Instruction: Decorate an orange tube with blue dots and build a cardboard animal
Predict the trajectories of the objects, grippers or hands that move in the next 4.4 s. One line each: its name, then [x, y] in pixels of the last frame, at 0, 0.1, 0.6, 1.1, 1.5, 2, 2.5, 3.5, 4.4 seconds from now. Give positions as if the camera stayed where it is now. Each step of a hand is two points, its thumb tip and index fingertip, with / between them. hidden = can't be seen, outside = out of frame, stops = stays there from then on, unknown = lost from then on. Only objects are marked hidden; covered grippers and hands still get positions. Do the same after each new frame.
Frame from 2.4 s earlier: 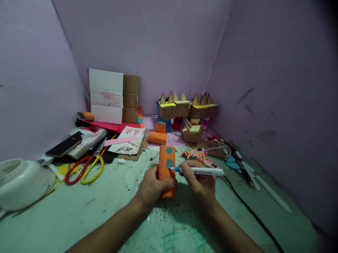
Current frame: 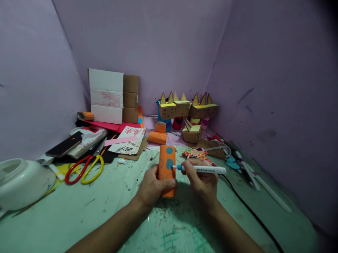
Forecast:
orange cardboard tube with blue dots: [167, 171] [168, 171] [167, 171] [167, 171] [172, 177] [173, 170] [165, 166] stops
white marker with blue tip: [200, 169] [201, 168] [198, 167] [206, 165] [192, 161] [197, 158] [200, 170] [194, 168] [193, 170]
left hand: [178, 181]/[172, 171] [178, 181]/[172, 171] [178, 181]/[173, 170] [178, 181]/[171, 171] [182, 188]/[178, 177] [185, 187]/[176, 178] [178, 181]/[173, 174] [179, 183]/[174, 173] [181, 180]/[173, 174]
right hand: [185, 163]/[183, 170] [186, 162]/[183, 168] [183, 161]/[180, 165] [194, 155]/[189, 152] [181, 155]/[175, 156] [190, 149]/[186, 148] [190, 163]/[185, 171] [183, 163]/[179, 162] [182, 165]/[178, 169]

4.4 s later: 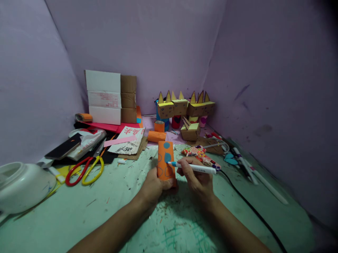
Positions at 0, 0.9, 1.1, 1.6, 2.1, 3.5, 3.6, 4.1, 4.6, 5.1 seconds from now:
right hand: [181, 163]/[178, 166] [183, 164]/[179, 169] [182, 164]/[178, 169] [183, 164]/[179, 172] [181, 165]/[178, 172] [182, 163]/[178, 169] [182, 163]/[178, 169] [182, 162]/[179, 168] [182, 165]/[179, 173] [182, 164]/[179, 173]

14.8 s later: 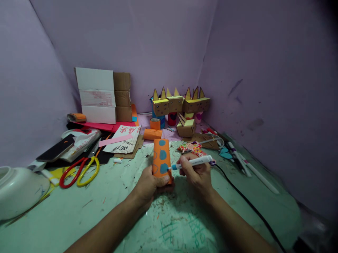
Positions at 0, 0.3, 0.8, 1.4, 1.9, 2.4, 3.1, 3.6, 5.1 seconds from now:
orange cardboard tube with blue dots: [162, 162] [162, 163] [163, 162] [164, 162] [163, 162] [162, 161] [170, 161] [172, 165] [164, 161]
white marker with blue tip: [190, 163] [188, 164] [188, 166] [187, 164] [190, 162] [193, 162] [186, 152] [188, 152] [191, 167]
left hand: [174, 177]/[169, 170] [174, 177]/[169, 170] [176, 177]/[169, 170] [176, 177]/[170, 170] [175, 179]/[170, 170] [174, 177]/[169, 168] [177, 181]/[170, 164] [183, 186]/[177, 174] [174, 177]/[169, 169]
right hand: [180, 157]/[178, 166] [179, 160]/[176, 169] [176, 161]/[174, 169] [177, 160]/[174, 166] [180, 156]/[177, 164] [184, 155]/[180, 165] [173, 152]/[177, 144] [177, 151]/[177, 145] [180, 163]/[178, 166]

